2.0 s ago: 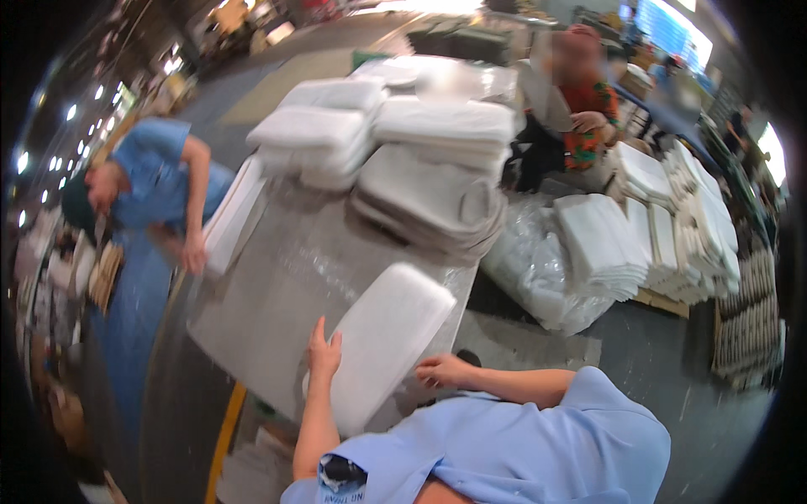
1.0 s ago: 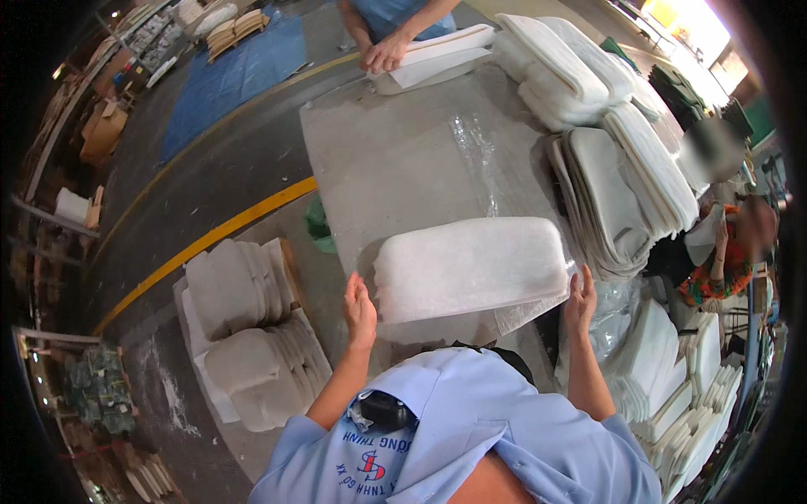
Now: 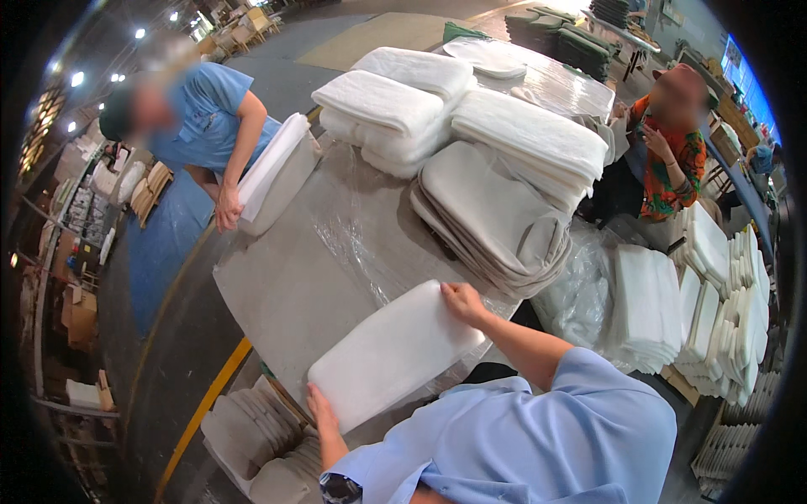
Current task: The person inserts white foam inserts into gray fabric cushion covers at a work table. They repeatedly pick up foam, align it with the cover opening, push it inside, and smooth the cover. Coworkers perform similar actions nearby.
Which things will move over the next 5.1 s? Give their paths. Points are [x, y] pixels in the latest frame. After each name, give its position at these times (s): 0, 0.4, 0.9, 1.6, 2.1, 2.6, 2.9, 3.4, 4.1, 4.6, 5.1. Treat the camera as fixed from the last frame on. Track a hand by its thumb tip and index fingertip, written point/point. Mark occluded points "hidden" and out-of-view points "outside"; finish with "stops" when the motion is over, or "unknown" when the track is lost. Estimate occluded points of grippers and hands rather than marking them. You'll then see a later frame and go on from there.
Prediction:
white foam insert: [396, 352] [394, 353] [397, 350] [399, 349] [395, 347] [410, 345] [411, 351] [397, 363] [414, 352] [431, 353] [403, 378]
gray fabric cushion cover: [492, 208] [492, 208] [492, 208] [492, 208] [492, 208] [492, 208] [492, 208] [492, 208] [492, 208] [502, 192] [360, 277]
left hand: [303, 376]/[310, 379] [299, 398]/[316, 396] [292, 400]/[307, 401] [297, 367]/[314, 367] [301, 406]/[316, 400] [393, 388]/[372, 362] [405, 399]/[383, 370] [410, 402]/[390, 374] [413, 397]/[391, 371] [412, 394]/[397, 374] [335, 334]/[324, 317]
right hand: [440, 282]/[441, 294] [463, 276]/[459, 295] [463, 260]/[457, 277] [440, 276]/[442, 291] [463, 275]/[460, 289] [467, 287]/[462, 295] [457, 317]/[453, 314] [412, 352]/[404, 346] [455, 228]/[462, 208] [475, 204]/[478, 192] [420, 249]/[407, 252]

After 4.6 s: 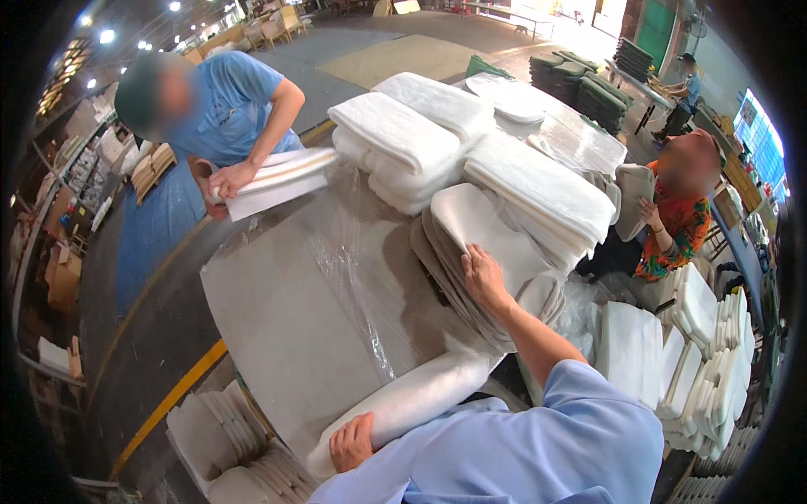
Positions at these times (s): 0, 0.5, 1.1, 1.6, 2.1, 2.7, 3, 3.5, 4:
white foam insert: [406, 403] [390, 414] stops
gray fabric cushion cover: [492, 246] [336, 326] [305, 323] [318, 350] [342, 374] [370, 360] [334, 369] [243, 368] [314, 376]
left hand: [381, 435]/[368, 414] [311, 371]/[300, 351] [252, 388]/[258, 360] [303, 357]/[322, 338] [336, 391]/[342, 365] [338, 378]/[342, 369] [262, 366]/[259, 354] [215, 329]/[197, 304] [262, 371]/[247, 357]
right hand: [464, 256]/[468, 243] [407, 305]/[393, 303] [416, 301]/[406, 296] [365, 330]/[339, 260] [346, 334]/[346, 322] [387, 309]/[393, 290] [440, 328]/[442, 300] [419, 354]/[405, 341] [369, 311]/[361, 312]

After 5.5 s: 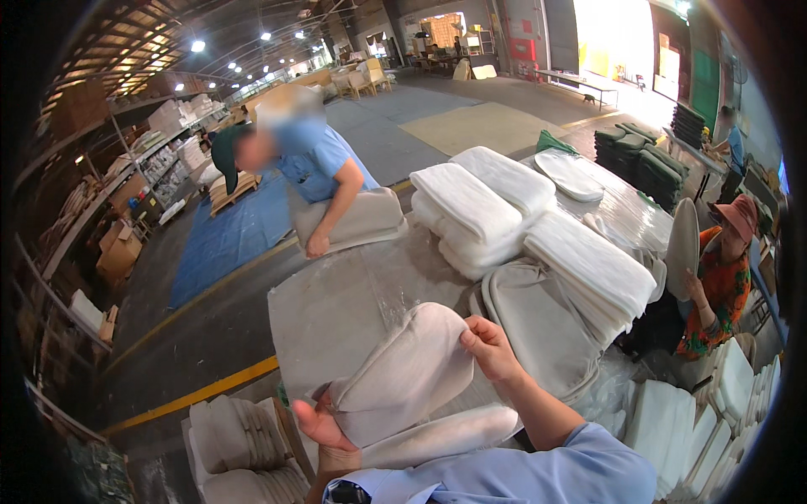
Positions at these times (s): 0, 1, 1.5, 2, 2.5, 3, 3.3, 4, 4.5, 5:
gray fabric cushion cover: [403, 375] [440, 441] [428, 431] [429, 435] [410, 437] [387, 440] [385, 446] [423, 450] [399, 444] [378, 424]
left hand: [294, 398]/[338, 371] [358, 458]/[378, 434] [364, 435]/[385, 435] [362, 447]/[379, 443] [352, 466]/[358, 461] [328, 473]/[336, 471] [340, 480]/[348, 480] [362, 475]/[351, 462] [356, 472]/[351, 462] [364, 461]/[365, 462]
right hand: [460, 333]/[453, 335] [481, 363]/[466, 380] [352, 421]/[367, 432] [374, 462]/[378, 458] [353, 456]/[363, 452] [331, 461]/[336, 457] [335, 469]/[341, 467] [388, 411]/[382, 407] [479, 429]/[466, 420] [455, 386]/[456, 378]

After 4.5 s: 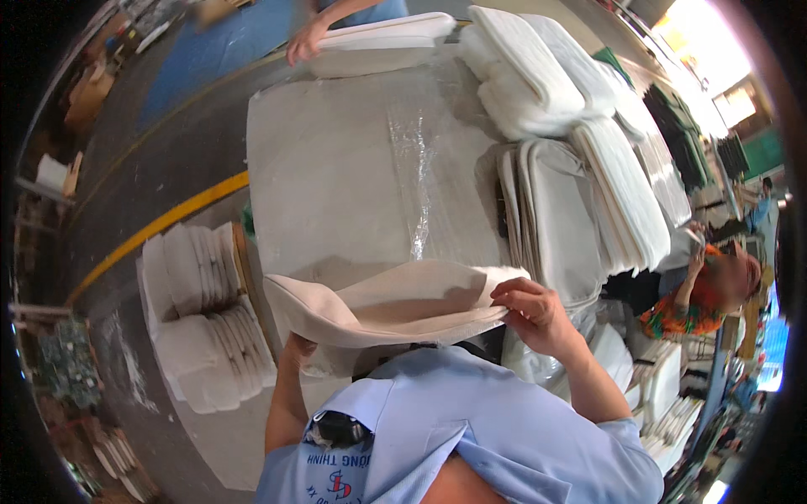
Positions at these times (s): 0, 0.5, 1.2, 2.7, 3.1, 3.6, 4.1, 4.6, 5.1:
white foam insert: [504, 280] [504, 280] [504, 280] [419, 373] [421, 362] stops
gray fabric cushion cover: [391, 306] [373, 277] [319, 347] [352, 387] [362, 379] [352, 397] [347, 391] [329, 382] [323, 377]
left hand: [326, 327]/[321, 314] [340, 318]/[339, 317] [268, 346]/[269, 336] [394, 389]/[400, 379] [389, 370]/[405, 367] [349, 382]/[361, 374] [359, 371]/[368, 377] [372, 374]/[365, 367] [371, 395]/[366, 380]
right hand: [504, 318]/[495, 303] [495, 257]/[498, 247] [410, 406]/[408, 398] [395, 389]/[390, 376] [390, 391]/[387, 383] [384, 381]/[367, 384] [348, 384]/[359, 374] [350, 393]/[363, 376] [369, 395]/[380, 397]

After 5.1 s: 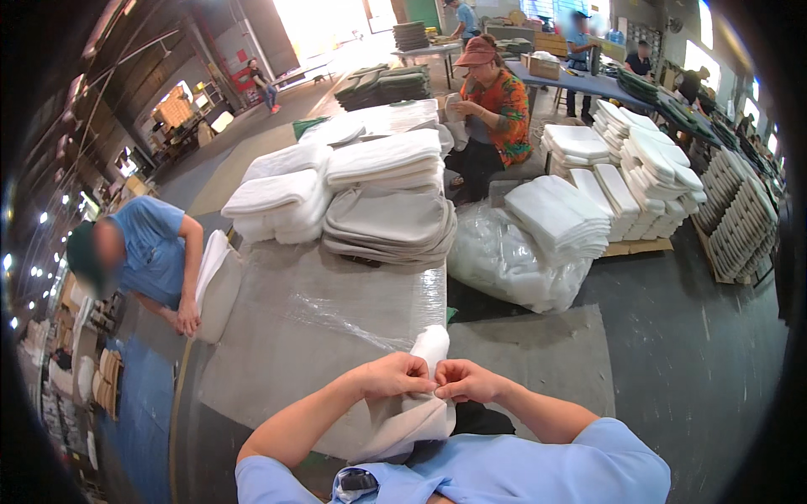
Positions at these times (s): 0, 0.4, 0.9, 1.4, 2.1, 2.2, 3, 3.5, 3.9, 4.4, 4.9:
white foam insert: [430, 349] [430, 349] [430, 349] [430, 349] [430, 349] [430, 349] [430, 349] [437, 340] [436, 336] [433, 333] [429, 338]
gray fabric cushion cover: [406, 422] [405, 424] [402, 424] [402, 425] [398, 420] [399, 420] [396, 421] [388, 410] [394, 396] [397, 382] [401, 381]
left hand: [435, 388]/[424, 391] [436, 391]/[425, 391] [428, 387]/[426, 383] [436, 376]/[434, 377] [436, 375]/[429, 379] [437, 374]/[430, 377] [432, 379]/[412, 374] [433, 359]/[427, 350] [433, 342]/[433, 338] [432, 332]/[424, 343] [427, 336]/[431, 344]
right hand: [438, 392]/[445, 386] [443, 391]/[437, 383] [431, 395]/[441, 386] [442, 393]/[445, 387] [446, 377]/[439, 381] [445, 380]/[439, 384] [439, 379]/[437, 383] [441, 360]/[443, 363] [438, 345]/[428, 339] [439, 331]/[433, 336] [429, 337]/[426, 350]

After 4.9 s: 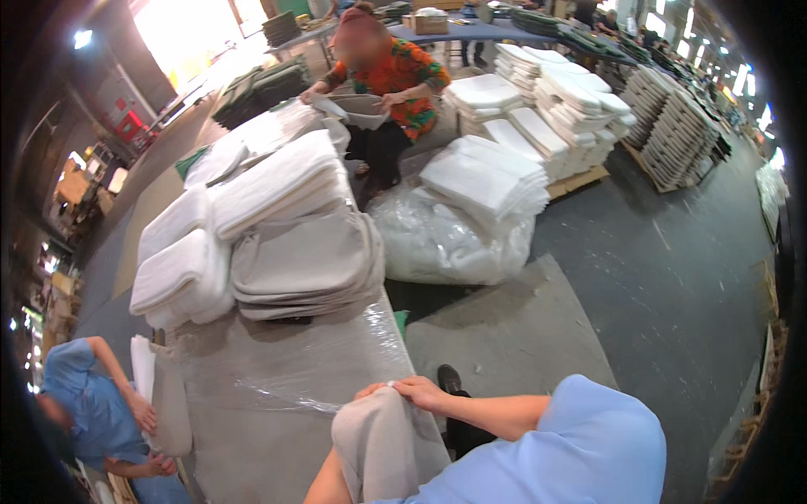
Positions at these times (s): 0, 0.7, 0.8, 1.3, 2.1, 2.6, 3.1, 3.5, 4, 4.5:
white foam insert: [391, 384] hidden hidden hidden hidden hidden hidden [234, 461] [383, 395] [420, 389]
gray fabric cushion cover: [385, 444] [395, 442] [396, 442] [405, 448] [409, 449] [412, 483] outside [309, 463] [397, 480] [418, 462]
left hand: [389, 390]/[397, 395] [406, 393]/[405, 402] [407, 393]/[406, 402] [386, 439]/[388, 444] [379, 440]/[377, 443] [380, 488]/[383, 491] outside [293, 483]/[280, 469] [385, 469]/[380, 453] [391, 449]/[395, 453]
right hand: [391, 386]/[393, 397] [410, 390]/[404, 400] [408, 390]/[403, 400] [404, 387]/[403, 398] [410, 388]/[410, 398] [431, 491]/outside [385, 496]/[338, 493] [346, 501]/[320, 461] outside/[421, 485] [457, 416]/[456, 413]

